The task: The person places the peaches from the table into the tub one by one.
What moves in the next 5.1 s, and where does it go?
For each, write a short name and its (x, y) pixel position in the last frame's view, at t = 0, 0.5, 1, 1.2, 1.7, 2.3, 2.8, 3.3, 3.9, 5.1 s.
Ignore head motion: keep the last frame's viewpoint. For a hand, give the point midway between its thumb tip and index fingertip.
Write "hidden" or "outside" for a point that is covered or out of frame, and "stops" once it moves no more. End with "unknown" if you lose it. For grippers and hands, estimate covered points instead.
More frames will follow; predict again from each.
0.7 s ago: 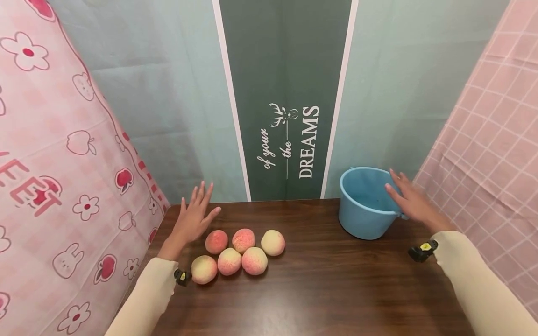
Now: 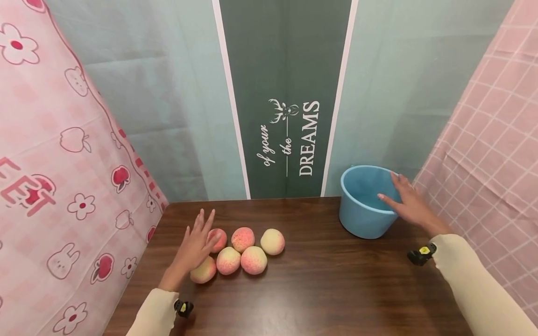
blue plastic tub: (370, 201) (370, 200) (365, 199) (361, 201) (345, 207) (331, 213) stops
yellow-pink peach: (203, 271) (203, 271) (203, 271) (203, 271) (203, 271) (203, 271) (200, 268) (201, 267) (202, 260) (264, 209)
left hand: (219, 225) (220, 242) (216, 244) unknown
right hand: (397, 184) (408, 185) (405, 187) (400, 188) (382, 193) (363, 197) stops

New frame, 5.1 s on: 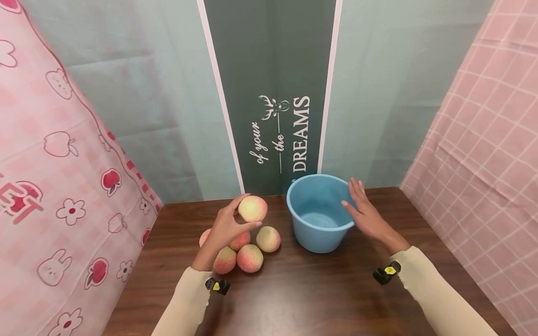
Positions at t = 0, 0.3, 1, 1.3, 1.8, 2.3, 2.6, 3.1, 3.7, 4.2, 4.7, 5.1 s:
yellow-pink peach: (252, 209) (262, 206) (278, 203) (288, 199) (297, 196) (302, 197) (303, 200) (311, 200) (314, 198) (306, 221) stops
left hand: (259, 210) (269, 208) (285, 205) (294, 201) (303, 199) (313, 200) (315, 201) (323, 201) (327, 200) (326, 198) (319, 198) (287, 201)

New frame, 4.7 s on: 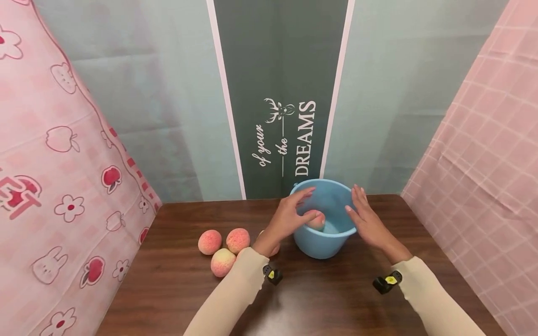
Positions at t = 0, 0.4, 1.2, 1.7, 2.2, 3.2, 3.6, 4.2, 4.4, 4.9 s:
yellow-pink peach: (223, 262) (223, 262) (223, 262) (223, 262) (223, 264) (222, 265) (222, 265) (227, 258) (231, 254) (245, 242)
left hand: (323, 203) (291, 205) (232, 240) (222, 258) (228, 263) (229, 264) (229, 263) (233, 257) (238, 253) (253, 243)

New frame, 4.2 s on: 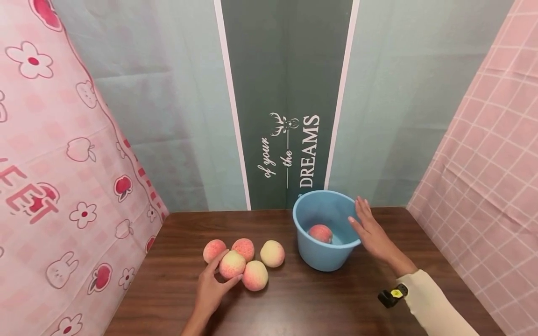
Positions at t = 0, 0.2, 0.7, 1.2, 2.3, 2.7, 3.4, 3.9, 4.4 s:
yellow-pink peach: (232, 265) (236, 261) (250, 249) (274, 240) (289, 228) (294, 227) (298, 224) (304, 219) (308, 218)
left hand: (237, 265) (242, 261) (258, 251) (281, 242) (297, 229) (302, 228) (306, 224) (313, 222) (317, 219)

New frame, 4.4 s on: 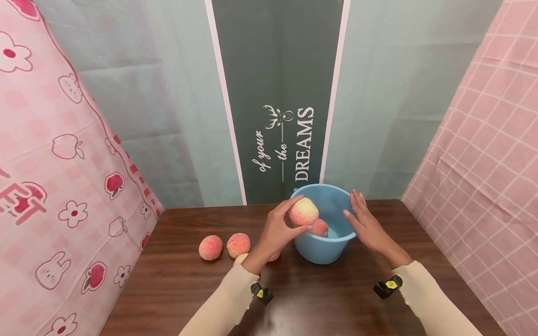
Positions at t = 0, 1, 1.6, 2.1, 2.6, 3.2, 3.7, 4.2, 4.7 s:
yellow-pink peach: (303, 213) (310, 208) (317, 208) (319, 210) (321, 233) hidden hidden hidden hidden
left hand: (312, 214) (319, 208) (328, 209) (331, 211) (327, 208) (318, 205) (291, 203) (276, 206) (268, 209)

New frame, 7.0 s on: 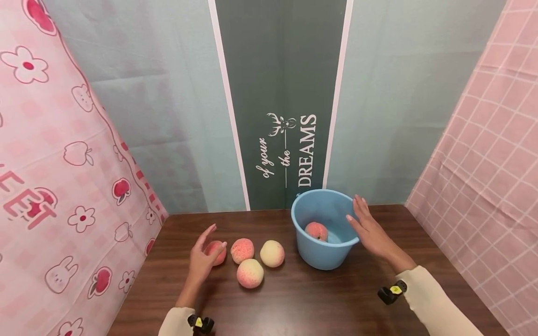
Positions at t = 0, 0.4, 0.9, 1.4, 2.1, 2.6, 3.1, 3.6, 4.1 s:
left hand: (223, 237) (218, 240) (215, 244) (213, 248) (216, 251) stops

